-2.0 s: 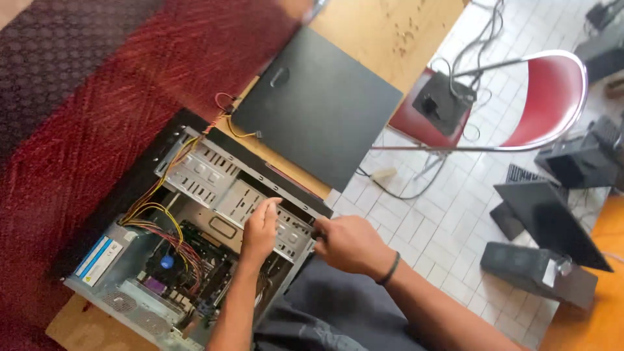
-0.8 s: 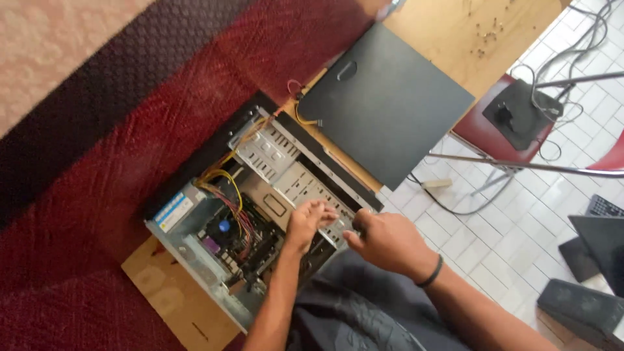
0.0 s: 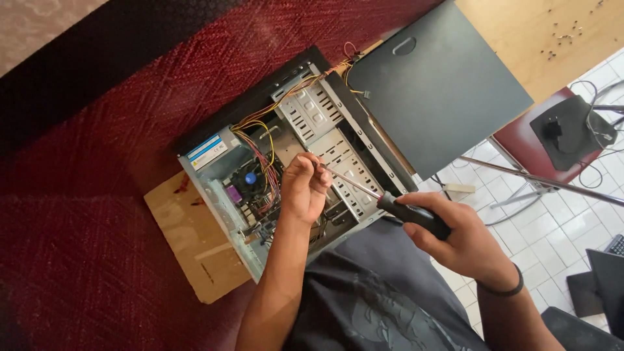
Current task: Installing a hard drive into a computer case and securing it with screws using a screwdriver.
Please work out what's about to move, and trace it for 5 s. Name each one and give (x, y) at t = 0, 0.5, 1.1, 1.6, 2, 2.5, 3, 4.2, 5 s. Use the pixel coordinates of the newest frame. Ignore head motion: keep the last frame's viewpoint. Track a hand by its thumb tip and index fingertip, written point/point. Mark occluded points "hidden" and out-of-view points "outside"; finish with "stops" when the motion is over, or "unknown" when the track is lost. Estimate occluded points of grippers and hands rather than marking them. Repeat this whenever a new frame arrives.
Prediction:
black and red screwdriver: (390, 203) (368, 202) (369, 204) (377, 204) (388, 204) (412, 192) (396, 195) (485, 141) (382, 193)
small metal screw: (321, 165) (312, 167) (308, 166) (318, 163) (328, 171) (343, 183) (354, 199) hidden (348, 199)
left hand: (303, 158)/(314, 159) (291, 161)/(302, 161) (296, 161)/(305, 161) (306, 159)/(315, 158) (318, 162)/(328, 162) (321, 188)/(321, 183) (339, 209)/(330, 202) (171, 258)/(171, 212) (343, 207)/(331, 200)
right hand: (407, 227)/(397, 202) (386, 224)/(374, 201) (386, 223)/(375, 199) (394, 227)/(388, 200) (406, 223)/(401, 200) (439, 198)/(449, 185) (409, 199)/(416, 181) (484, 142)/(492, 139) (392, 203)/(391, 183)

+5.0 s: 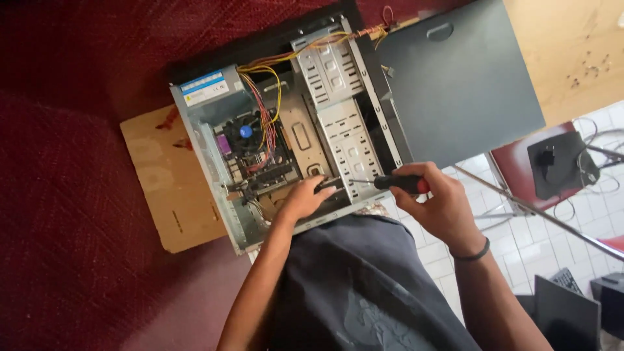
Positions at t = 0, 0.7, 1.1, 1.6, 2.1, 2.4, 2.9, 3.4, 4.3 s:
black and red screwdriver: (388, 182) (366, 192) (370, 187) (369, 186) (367, 185) (370, 185) stops
left hand: (338, 188)/(326, 179) (335, 187)/(319, 185) (333, 186)/(318, 183) (332, 186)/(319, 184) (318, 173)/(317, 198) (317, 171)/(315, 200) (310, 165)/(313, 183) (324, 175)/(320, 180) (310, 171)/(299, 190)
right hand: (396, 195)/(400, 174) (376, 209)/(370, 196) (370, 204)/(375, 178) (372, 195)/(376, 179) (365, 203)/(372, 170) (368, 206)/(368, 180) (379, 204)/(383, 168) (372, 206)/(374, 172) (382, 202)/(393, 175)

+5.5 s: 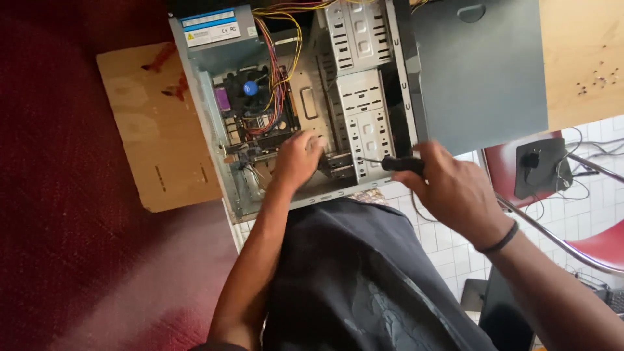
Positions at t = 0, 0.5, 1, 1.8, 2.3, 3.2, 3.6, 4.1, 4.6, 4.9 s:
black and red screwdriver: (396, 164) (388, 163) (382, 155) (400, 159) hidden hidden hidden hidden hidden hidden
left hand: (328, 143)/(322, 136) (390, 176)/(396, 149) (387, 168)/(385, 143) (406, 182)/(403, 157) (403, 180)/(402, 168) (391, 183)/(389, 182) (388, 181)/(402, 166) (385, 183)/(382, 178) (398, 173)/(393, 178) (394, 180)/(387, 178)
right hand: (400, 180)/(410, 149) (386, 169)/(400, 152) (390, 164)/(393, 153) (420, 170)/(403, 159) (376, 166)/(394, 201) (397, 164)/(388, 201) (367, 184)/(364, 190) (398, 155)/(381, 159) (396, 147)/(388, 170) (421, 145)/(402, 174)

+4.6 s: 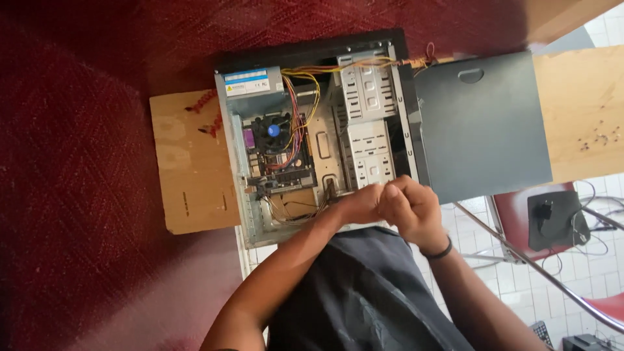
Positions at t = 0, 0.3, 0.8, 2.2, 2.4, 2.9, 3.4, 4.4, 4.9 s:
black and red screwdriver: hidden hidden hidden (392, 213) (386, 204) (401, 205) (518, 201) (483, 186) (486, 184)
bundle of thin case wires: (294, 213) (294, 213) (294, 213) (294, 213) (294, 213) (294, 213) (294, 213) (318, 205) (307, 197)
left hand: (396, 212)/(392, 216) (393, 218)/(387, 216) (387, 211)/(382, 214) (386, 220)/(380, 215) (388, 219)/(384, 215) (388, 212)/(380, 205) (361, 201)/(344, 185) (309, 214)/(305, 215) (304, 204)/(291, 205)
right hand: (388, 186)/(381, 207) (409, 186)/(393, 211) (381, 191)/(380, 214) (378, 217)/(387, 212) (393, 214)/(397, 200) (392, 211)/(410, 197) (545, 220)/(543, 217) (510, 200)/(503, 200) (508, 194)/(502, 194)

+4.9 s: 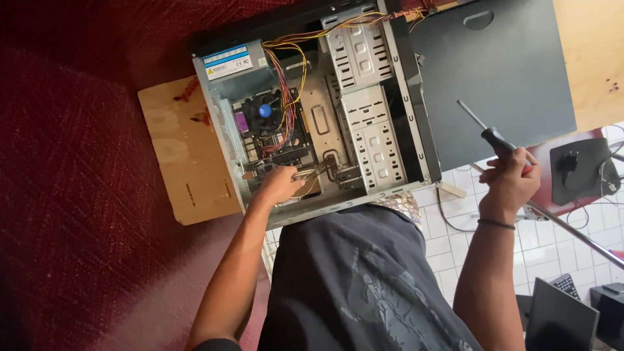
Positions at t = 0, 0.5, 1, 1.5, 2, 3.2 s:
black and red screwdriver: (496, 142) (468, 141) (473, 151) (477, 138) (479, 152) (469, 126)
bundle of thin case wires: (306, 176) (312, 190) (315, 183) (316, 179) (308, 184) (313, 179)
left hand: (305, 183)/(292, 186) (315, 186)/(310, 189) (320, 178)/(312, 184) (316, 176)/(317, 177) (311, 175)/(308, 177) (305, 185)/(299, 189)
right hand: (521, 151)/(515, 151) (486, 153)/(487, 153) (491, 165)/(491, 164) (494, 153)/(494, 151) (497, 164)/(497, 162) (463, 143)/(481, 141)

